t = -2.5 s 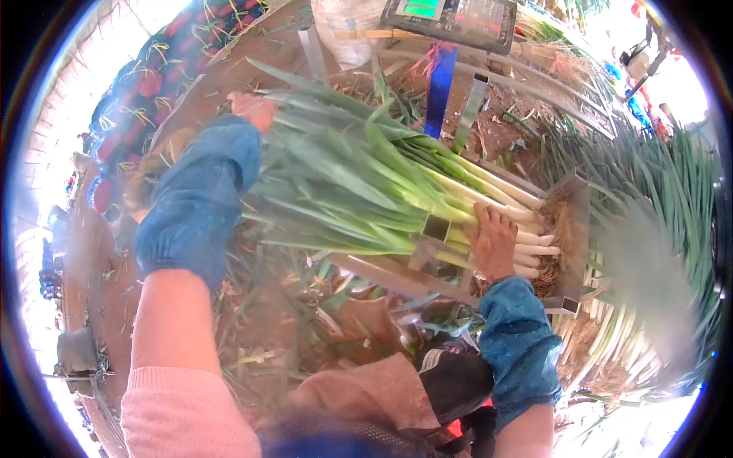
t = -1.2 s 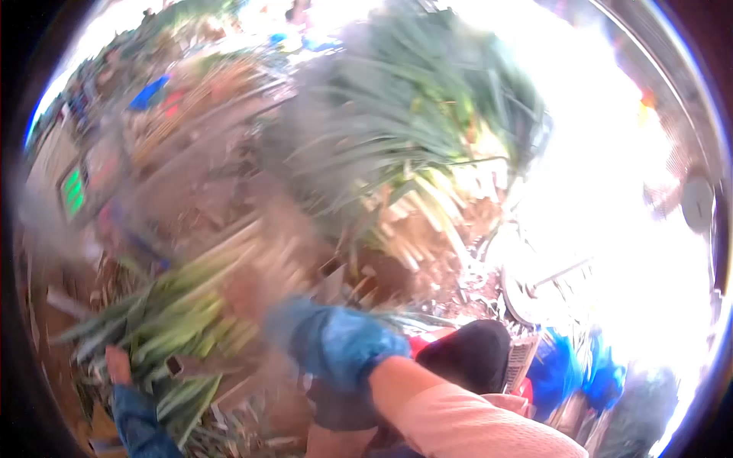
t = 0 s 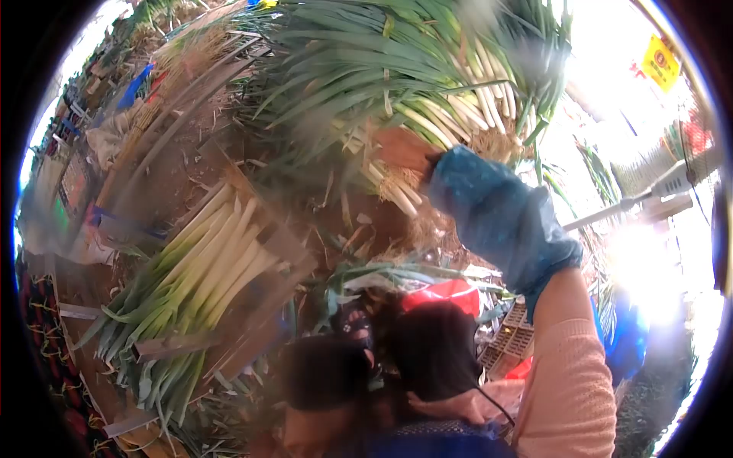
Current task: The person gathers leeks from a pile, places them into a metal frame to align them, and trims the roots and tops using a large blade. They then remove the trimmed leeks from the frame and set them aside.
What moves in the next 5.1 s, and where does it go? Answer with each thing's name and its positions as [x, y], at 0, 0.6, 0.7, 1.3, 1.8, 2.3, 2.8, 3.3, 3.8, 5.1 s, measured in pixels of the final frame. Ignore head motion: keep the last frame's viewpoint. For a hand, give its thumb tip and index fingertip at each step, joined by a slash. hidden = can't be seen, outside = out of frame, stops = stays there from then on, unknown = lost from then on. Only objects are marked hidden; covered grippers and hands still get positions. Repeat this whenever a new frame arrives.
bunch of three leeks: hidden [330, 126] [331, 129] [324, 152] [317, 163] [319, 171] [316, 177] [314, 179] [315, 177] [311, 171]
left hand: [256, 410]/[247, 394] [303, 355]/[298, 342] [306, 350]/[302, 338] [339, 238]/[353, 242] [349, 224]/[357, 224] [342, 222]/[352, 223] [335, 227]/[341, 233] [327, 223]/[336, 232] [329, 225]/[338, 234] [346, 235]/[356, 236]
right hand: [367, 155]/[366, 143] [378, 153]/[379, 148] [376, 154]/[377, 147] [366, 238]/[359, 236] [365, 241]/[361, 240] [364, 250]/[359, 247] [357, 243]/[358, 238] [359, 253]/[359, 248] [352, 249]/[347, 240] [351, 246]/[349, 235]

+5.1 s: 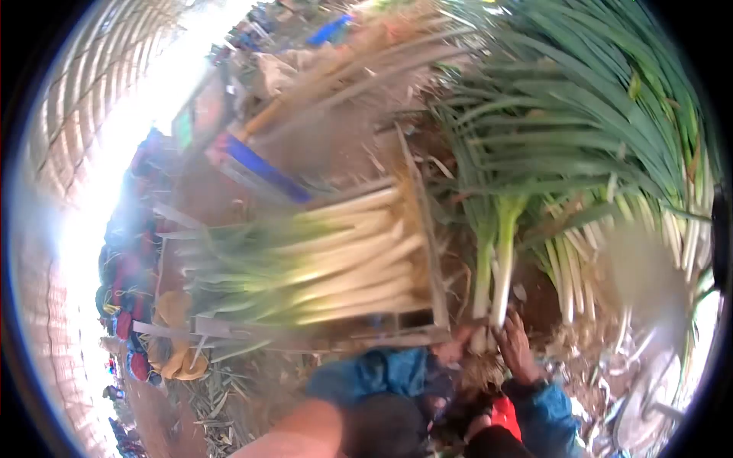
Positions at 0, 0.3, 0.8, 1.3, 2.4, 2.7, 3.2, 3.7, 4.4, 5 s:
bunch of three leeks: [497, 220] [491, 222] [484, 215] [498, 227] [540, 431] [542, 411] [548, 429] hidden [93, 290] [255, 254]
left hand: [494, 317]/[502, 318] [470, 325]/[479, 327] [465, 332]/[474, 336] [496, 345]/[504, 352] [515, 360]/[524, 354] [467, 359]/[471, 358] [387, 424]/[409, 409] unknown
right hand: [492, 332]/[497, 316] [491, 296]/[502, 275] [492, 301]/[490, 295] [510, 324]/[492, 321] unknown

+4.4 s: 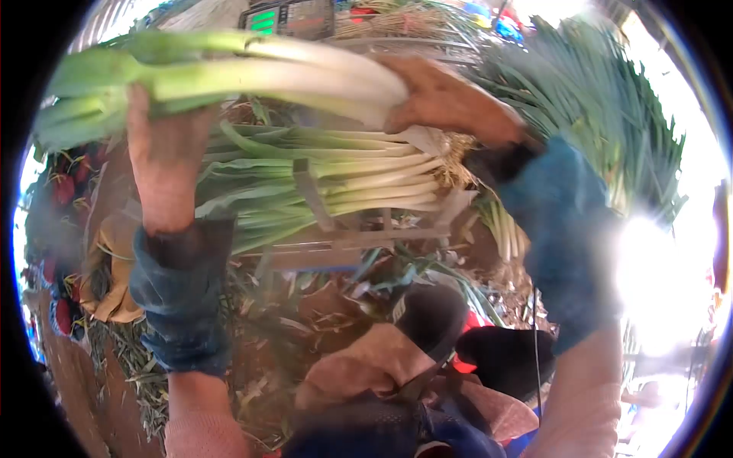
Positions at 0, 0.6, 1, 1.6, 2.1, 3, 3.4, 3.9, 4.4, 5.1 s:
bunch of three leeks: [218, 78] [297, 149] [295, 141] [286, 164] [300, 187] [310, 198] [296, 197] [296, 197] hidden hidden
left hand: [132, 87]/[171, 55] [303, 157]/[293, 139] [280, 150]/[278, 128] [285, 196]/[282, 170] [301, 217]/[296, 195] [308, 206]/[312, 203] [304, 217]/[303, 215] [309, 142]/[300, 115] [323, 168]/[312, 150] [278, 129]/[283, 117]
right hand: [390, 132]/[354, 71] [389, 150]/[378, 125] [377, 146]/[364, 126] [384, 153]/[378, 152] [396, 194]/[386, 179] [399, 204]/[388, 182] [333, 172]/[334, 140] [334, 174]/[336, 143] [369, 177]/[368, 162] [575, 245]/[584, 242]

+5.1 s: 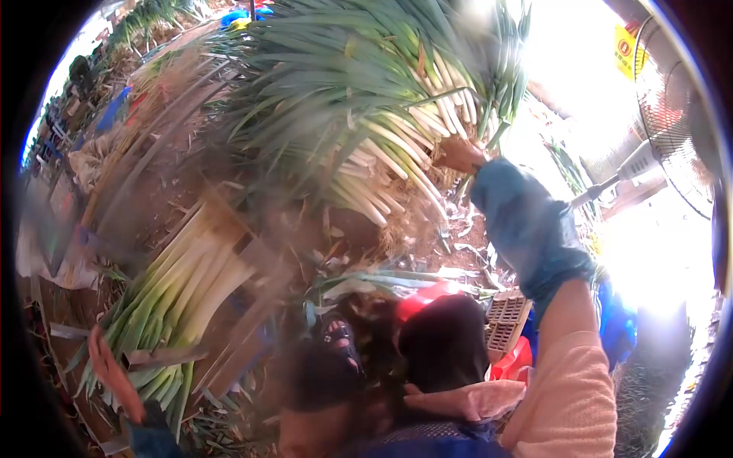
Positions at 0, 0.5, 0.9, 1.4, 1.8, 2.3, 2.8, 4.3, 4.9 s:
pair of leeks: [349, 124] [349, 124] [356, 132] [337, 150] [339, 158] [329, 152] [299, 192] [317, 222] [96, 320]
left hand: [100, 343]/[96, 326] [270, 308]/[269, 284] [305, 286]/[306, 273] [303, 294]/[302, 275] [389, 212]/[388, 221] [392, 213]/[402, 223] [349, 310]/[376, 307] [210, 420]/[240, 343] [77, 402]/[83, 386]
right hand: [431, 168]/[440, 153] [399, 146]/[400, 135] [384, 143]/[390, 137] [379, 183]/[379, 174] [380, 210]/[374, 201] [396, 221]/[389, 211] [356, 295]/[356, 288] [450, 450]/[437, 421] [122, 296]/[112, 297]

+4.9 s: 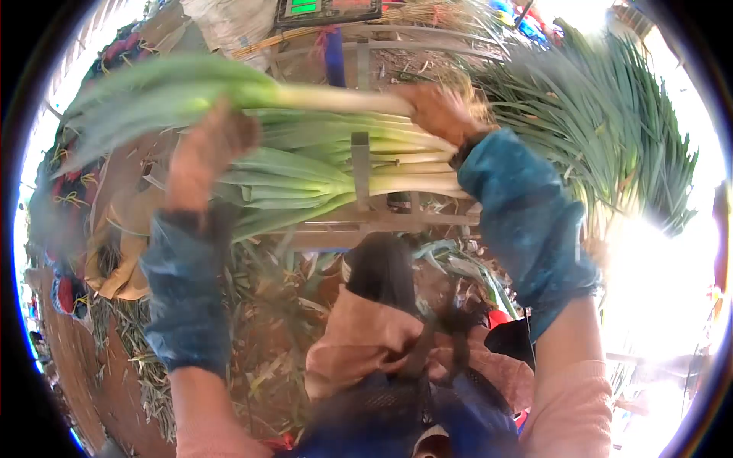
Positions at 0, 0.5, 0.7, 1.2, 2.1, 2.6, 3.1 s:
pair of leeks: [263, 94] [334, 147] [326, 145] stops
left hand: [222, 99]/[242, 103] [330, 157]/[335, 142] [336, 177]/[331, 166] [336, 188]/[331, 180] [348, 165]/[337, 157] [336, 154]/[330, 154] [240, 202]/[231, 212]
right hand: [413, 105]/[391, 94] [464, 168]/[458, 154] [438, 187]/[430, 176] [413, 153]/[408, 142] [438, 169]/[431, 165] [385, 169]/[384, 157] [385, 176]/[385, 166]

